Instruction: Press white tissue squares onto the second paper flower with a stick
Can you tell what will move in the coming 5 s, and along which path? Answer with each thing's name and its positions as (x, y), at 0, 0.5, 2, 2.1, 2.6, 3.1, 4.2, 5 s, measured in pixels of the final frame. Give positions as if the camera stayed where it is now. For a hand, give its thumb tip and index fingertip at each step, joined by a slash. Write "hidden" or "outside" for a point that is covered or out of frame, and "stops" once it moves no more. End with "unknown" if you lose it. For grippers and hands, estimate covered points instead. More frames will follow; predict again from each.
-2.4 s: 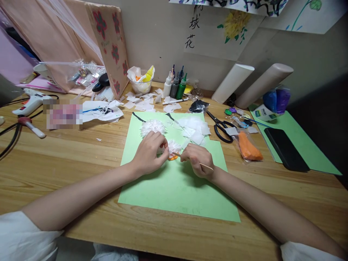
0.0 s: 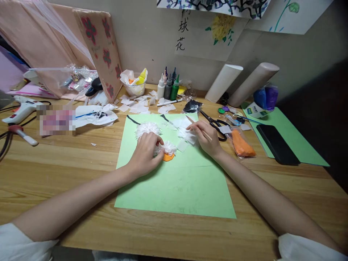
wooden stick: (197, 126) (189, 138) (191, 170) (188, 170) (185, 166) (184, 162) (187, 166) (193, 142)
white tissue square: (182, 146) (181, 147) (162, 152) (162, 152) (163, 153) hidden hidden hidden
right hand: (192, 127)/(189, 131) (182, 144)/(184, 144) (192, 170)/(187, 175) (186, 169)/(184, 175) (180, 163)/(179, 170) (175, 154)/(176, 167) (179, 158)/(180, 170) (185, 137)/(186, 145)

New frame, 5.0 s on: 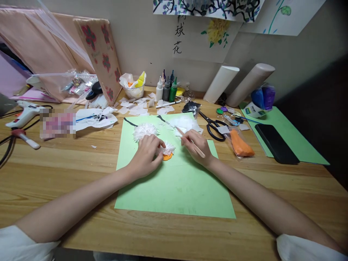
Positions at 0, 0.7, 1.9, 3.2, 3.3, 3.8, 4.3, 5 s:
wooden stick: (191, 143) (184, 135) (187, 141) (181, 151) (182, 149) (178, 151) (194, 172) (185, 161)
white tissue square: hidden hidden (168, 148) (171, 163) (169, 158) (164, 153) (166, 155) (167, 154)
left hand: (161, 151)/(165, 149) (163, 148)/(166, 140) (167, 152)/(168, 147) (162, 150)/(165, 149) stops
right hand: (183, 138)/(184, 146) (180, 137)/(177, 135) (173, 149)/(183, 145) (171, 157)/(181, 154) (170, 154)/(180, 151) (168, 155)/(176, 154) (193, 169)/(189, 177) (174, 155)/(176, 165)

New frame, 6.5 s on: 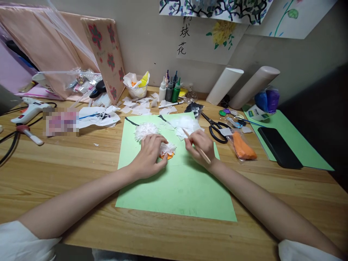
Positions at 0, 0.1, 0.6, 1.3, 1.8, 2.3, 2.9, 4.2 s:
wooden stick: (196, 146) (198, 137) (202, 133) (191, 136) (192, 136) (189, 139) (200, 134) (205, 147)
white tissue square: hidden hidden hidden hidden hidden (180, 138) (185, 135) (174, 154)
left hand: (165, 155)/(169, 145) (166, 156)/(170, 142) (168, 157)/(170, 142) (167, 157)/(171, 144) (168, 157)/(170, 144) (168, 157)/(171, 145) (168, 157)/(171, 145) (168, 158)/(174, 155)
right hand: (186, 140)/(190, 148) (186, 136)/(193, 139) (193, 132)/(195, 133) (182, 142)/(185, 136) (187, 137)/(186, 137) (184, 140)/(183, 140) (190, 132)/(196, 133) (204, 139)/(196, 153)

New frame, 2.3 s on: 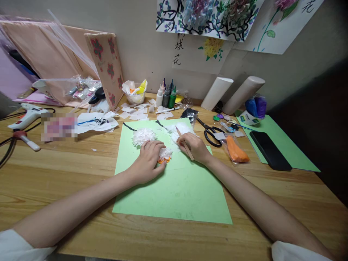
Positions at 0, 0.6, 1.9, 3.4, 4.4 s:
wooden stick: (185, 144) (195, 139) (199, 151) (186, 155) (186, 155)
white tissue square: (177, 143) (181, 140) (171, 158) (167, 154) (167, 154)
left hand: (165, 161)/(168, 149) (165, 161)/(168, 150) (165, 162)/(171, 159) (162, 154)/(164, 143) (162, 155)/(164, 145)
right hand: (180, 145)/(180, 145) (185, 137)/(191, 138) (198, 143)/(191, 157) (178, 145)/(182, 160) (177, 145)/(181, 161)

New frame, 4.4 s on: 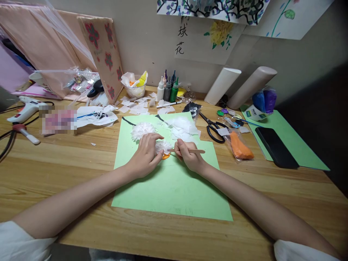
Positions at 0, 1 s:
wooden stick: (186, 151) (198, 142)
right hand: (178, 140)/(182, 157) (186, 135)/(190, 147)

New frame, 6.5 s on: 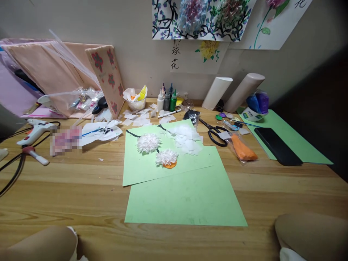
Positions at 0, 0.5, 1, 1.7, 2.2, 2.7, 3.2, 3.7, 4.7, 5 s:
wooden stick: hidden (223, 133) (204, 140) (199, 143) (197, 144) (197, 147) (193, 160) (201, 149) (197, 145) (196, 146)
white tissue square: hidden hidden (184, 139) (179, 138) (180, 140) (180, 146) (178, 159) (178, 160) (176, 153) (176, 152)

